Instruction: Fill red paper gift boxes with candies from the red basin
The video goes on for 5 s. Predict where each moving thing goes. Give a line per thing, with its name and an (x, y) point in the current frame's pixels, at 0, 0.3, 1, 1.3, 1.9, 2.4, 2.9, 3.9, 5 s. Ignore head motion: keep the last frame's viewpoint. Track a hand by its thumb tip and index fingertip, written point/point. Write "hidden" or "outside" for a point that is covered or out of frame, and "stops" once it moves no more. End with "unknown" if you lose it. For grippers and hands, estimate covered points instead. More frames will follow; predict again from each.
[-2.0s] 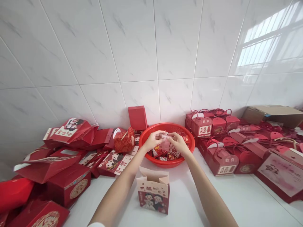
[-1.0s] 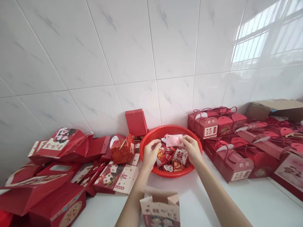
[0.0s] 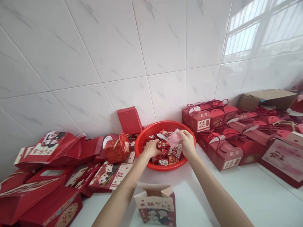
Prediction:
red and cream gift box with bride and groom in black suit: (156, 207) (156, 207) (156, 207) (156, 207) (156, 207) (156, 207) (156, 207) (156, 207) (163, 196)
handful of candies with pink packet: (174, 139) (175, 139) (176, 141) (173, 143) (174, 141) (174, 140) (172, 138) (177, 133) (170, 156)
left hand: (161, 155)/(160, 142) (163, 152)/(161, 140) (167, 139)/(166, 140) (168, 144)/(172, 133) (165, 147)/(168, 143) (163, 150)/(166, 146) (164, 138)/(165, 130) (163, 139)/(166, 141) (156, 173)/(158, 173)
right hand: (177, 130)/(180, 136) (177, 130)/(180, 136) (173, 132)/(176, 135) (171, 134)/(173, 136) (174, 134)/(179, 131) (175, 134)/(180, 130) (175, 134)/(178, 130) (181, 129)/(186, 126) (171, 147)/(173, 136)

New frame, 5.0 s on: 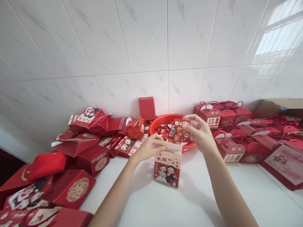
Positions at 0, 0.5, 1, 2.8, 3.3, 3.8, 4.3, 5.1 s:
red and cream gift box with bride and groom in black suit: (168, 166) (169, 166) (169, 163) (176, 144) (179, 147) (209, 190) (211, 189) (209, 175)
handful of candies with pink packet: (180, 132) (171, 138) (171, 139) hidden hidden hidden hidden hidden
left hand: (166, 147)/(167, 148) (166, 155)/(167, 148) (167, 157)/(169, 145) (165, 133)/(161, 135) (165, 135)/(168, 132) (173, 136)/(175, 134) (213, 220)/(222, 197) (206, 198)/(214, 176)
right hand: (182, 125)/(185, 119) (169, 134)/(168, 130) (170, 129)/(171, 131) (181, 121)/(180, 131) (179, 126)/(180, 131) (216, 131)/(216, 130) (202, 144)/(202, 145) (218, 170)/(222, 185)

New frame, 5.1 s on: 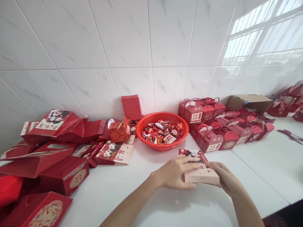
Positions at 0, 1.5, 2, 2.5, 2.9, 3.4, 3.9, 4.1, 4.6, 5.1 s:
red and cream gift box with cartoon couple faces: (115, 153) (115, 153) (115, 153) (115, 153) (113, 155) (113, 153) (124, 157) (134, 160) (131, 175) (134, 171)
small red box with gold pattern and cord: (119, 131) (119, 131) (119, 131) (119, 131) (119, 131) (126, 135) (128, 134) (126, 137) (127, 141) (127, 141)
left hand: (197, 190)/(202, 168) (175, 151)/(178, 150) (130, 153)/(132, 145) (141, 166)/(143, 156) (129, 149)/(131, 148) (135, 154)/(135, 153) (120, 152)/(120, 150) (122, 160)/(125, 157) (119, 167)/(123, 163) (126, 160)/(130, 157)

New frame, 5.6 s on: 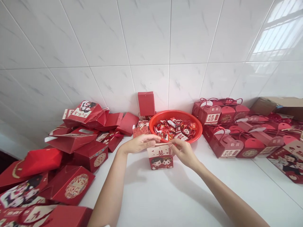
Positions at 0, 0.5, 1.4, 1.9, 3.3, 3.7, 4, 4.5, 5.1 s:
red and cream gift box with cartoon couple faces: (160, 156) (158, 163) (171, 164) stops
handful of red wrapped candies: hidden hidden (184, 125) (192, 120) (188, 119) stops
left hand: (159, 146)/(163, 141) (161, 148)/(161, 149) (165, 130)/(168, 131) (182, 131)/(183, 130) (178, 123)/(181, 119) (178, 125)/(182, 122) (181, 139)/(184, 137) (177, 137)/(182, 135) (178, 129)/(182, 131)
right hand: (168, 145)/(167, 148) (165, 149)/(169, 159) (182, 126)/(184, 125) (191, 116)/(191, 118) (191, 114)/(190, 115) stops

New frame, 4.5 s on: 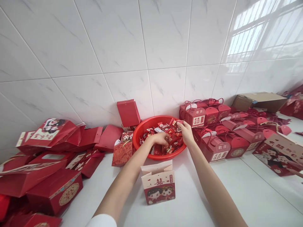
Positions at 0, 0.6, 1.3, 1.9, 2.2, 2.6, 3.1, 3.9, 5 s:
red and cream gift box with cartoon couple faces: (159, 184) (159, 184) (159, 184) (159, 184) (159, 184) (159, 184) (160, 180) (159, 173) (161, 173)
handful of red wrapped candies: (176, 126) (175, 127) (175, 127) (170, 126) (173, 124) (165, 133) (171, 138) (162, 148) (161, 166)
left hand: (166, 147)/(170, 144) (166, 138)/(171, 139) (170, 142)/(174, 143) (169, 122)/(167, 125) (159, 119)/(158, 121) (148, 123)/(153, 122) (156, 163)/(158, 163) (158, 169)/(155, 162) (157, 174)/(160, 153)
right hand: (177, 122)/(176, 123) (176, 122)/(175, 123) (176, 122)/(176, 123) (172, 122)/(172, 122) (174, 119)/(173, 119) (162, 133)/(159, 130) (170, 143)/(165, 137) (159, 150)/(156, 150) (154, 153)/(152, 151)

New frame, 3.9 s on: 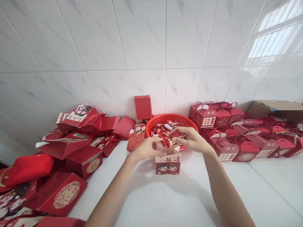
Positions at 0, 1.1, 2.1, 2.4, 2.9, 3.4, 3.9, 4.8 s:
red and cream gift box with cartoon couple faces: (168, 161) (168, 162) (170, 167) (170, 165) (171, 165) (170, 159) (171, 156) (262, 144)
handful of red wrapped candies: (173, 139) (171, 154) hidden hidden hidden hidden hidden hidden
left hand: (169, 155)/(166, 150) (167, 159)/(170, 144) (165, 169)/(171, 152) (167, 163)/(171, 148) (168, 160)/(171, 147) (165, 146)/(167, 134) (163, 141)/(162, 140) (165, 145)/(168, 146)
right hand: (172, 138)/(169, 138) (168, 140)/(165, 139) (168, 132)/(165, 133) (174, 127)/(174, 123) (175, 142)/(171, 141) (180, 142)/(175, 134) (178, 137)/(173, 137) (286, 135)/(293, 137)

